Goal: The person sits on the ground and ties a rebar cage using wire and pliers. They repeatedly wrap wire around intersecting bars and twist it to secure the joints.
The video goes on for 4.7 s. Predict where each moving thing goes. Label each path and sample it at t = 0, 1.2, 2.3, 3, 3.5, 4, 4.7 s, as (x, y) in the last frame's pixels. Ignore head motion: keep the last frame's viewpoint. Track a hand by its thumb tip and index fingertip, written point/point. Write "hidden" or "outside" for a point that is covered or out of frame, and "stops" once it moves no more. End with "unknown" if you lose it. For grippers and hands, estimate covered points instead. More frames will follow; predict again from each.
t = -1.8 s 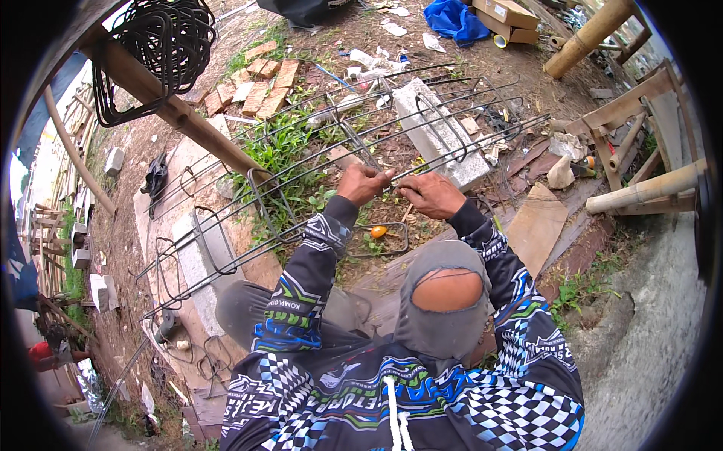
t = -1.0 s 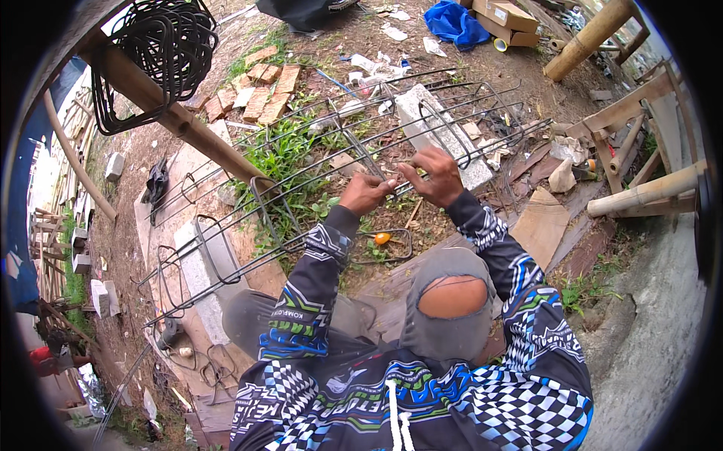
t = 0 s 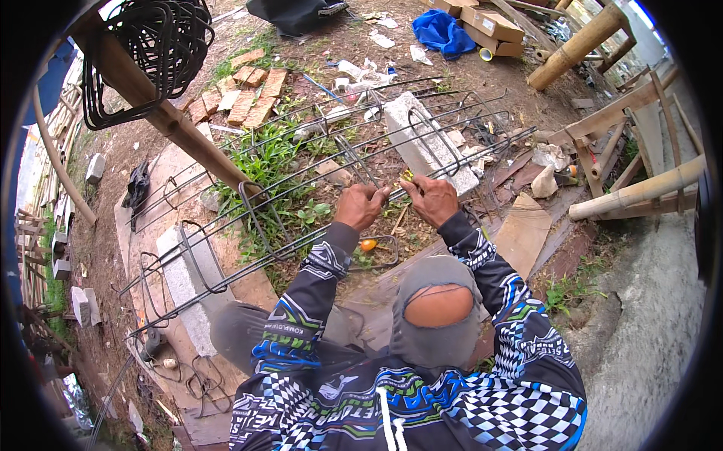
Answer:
pliers with yellow-green handles: hidden (494, 222) (433, 197) (428, 201) (431, 210) (431, 202) (428, 215)
right hand: (402, 189)/(412, 193) (481, 233)/(484, 244) (467, 212)/(463, 204) (445, 212)/(454, 194) (447, 236)/(456, 223) (455, 215)/(445, 184) (444, 239)/(451, 215)

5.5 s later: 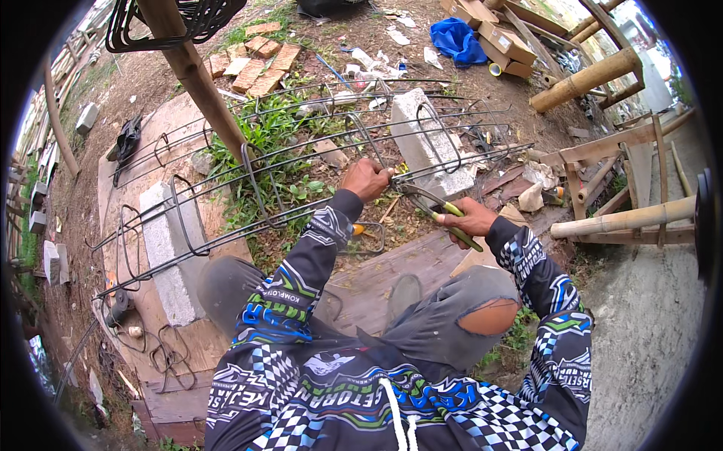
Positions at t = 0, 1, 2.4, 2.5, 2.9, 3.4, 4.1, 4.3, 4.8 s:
pliers with yellow-green handles: (436, 210) (430, 196) (421, 195) (425, 205) (429, 213) (439, 222) (439, 243) stops
left hand: (391, 172)/(380, 180) (389, 172)/(376, 184) (386, 170)/(373, 180) (390, 172)/(377, 181) (391, 167)/(377, 175) (412, 177)/(406, 193) (428, 182)/(418, 185) (426, 152)/(416, 147) (440, 142)/(432, 141)
right hand: (439, 221)/(448, 228) (450, 223)/(459, 200) (446, 217)/(446, 197) (441, 222)/(443, 214) (431, 243)/(439, 221) (447, 251)/(447, 240) (430, 205)/(420, 206) (433, 190)/(428, 191) (445, 175)/(440, 174)

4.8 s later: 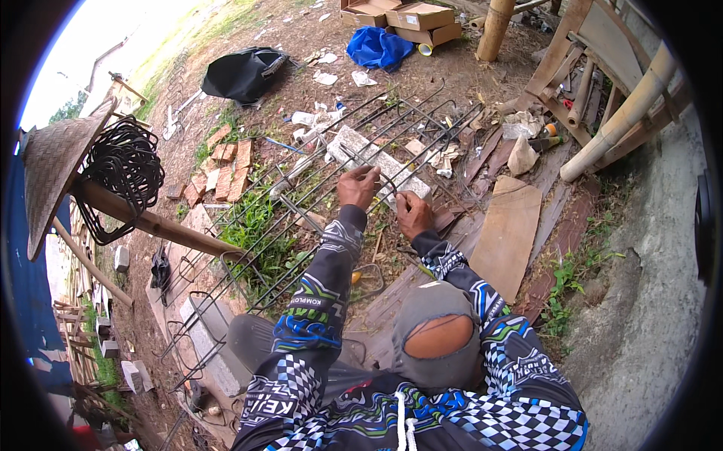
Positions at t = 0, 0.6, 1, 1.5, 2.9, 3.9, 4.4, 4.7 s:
pliers with yellow-green handles: (416, 262) (416, 262) (416, 262) (416, 262) (416, 262) (416, 262) (456, 243) (449, 190)
left hand: (376, 169)/(373, 170) (391, 170)/(388, 184) (391, 172)/(386, 183) (390, 175)/(386, 186) (398, 175)/(391, 187) (399, 175)/(393, 190) (401, 171)/(394, 186) (404, 169)/(400, 183)
right hand: (397, 195)/(397, 195) (399, 194)/(394, 196) (401, 193)/(397, 197) (407, 164)/(410, 162) (408, 213)/(415, 211) (429, 278)/(437, 261) (468, 271)/(464, 260) (487, 212)/(467, 190)

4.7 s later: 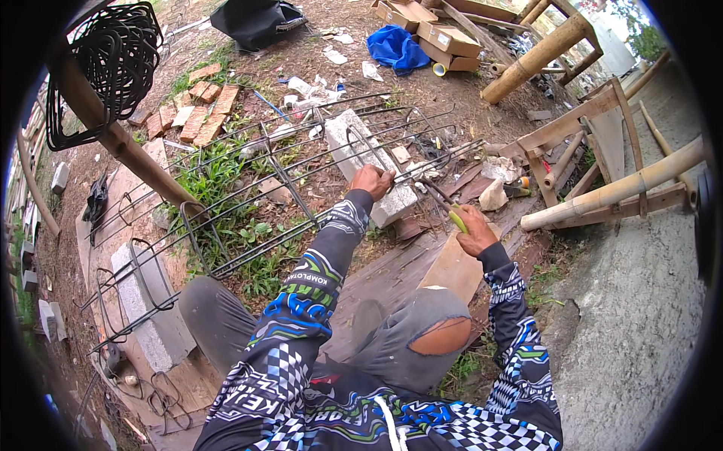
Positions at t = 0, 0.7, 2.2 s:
pliers with yellow-green handles: (445, 206) (422, 187) (424, 196)
right hand: (461, 234)/(448, 210) (451, 202)/(431, 182) (442, 221)/(441, 194)

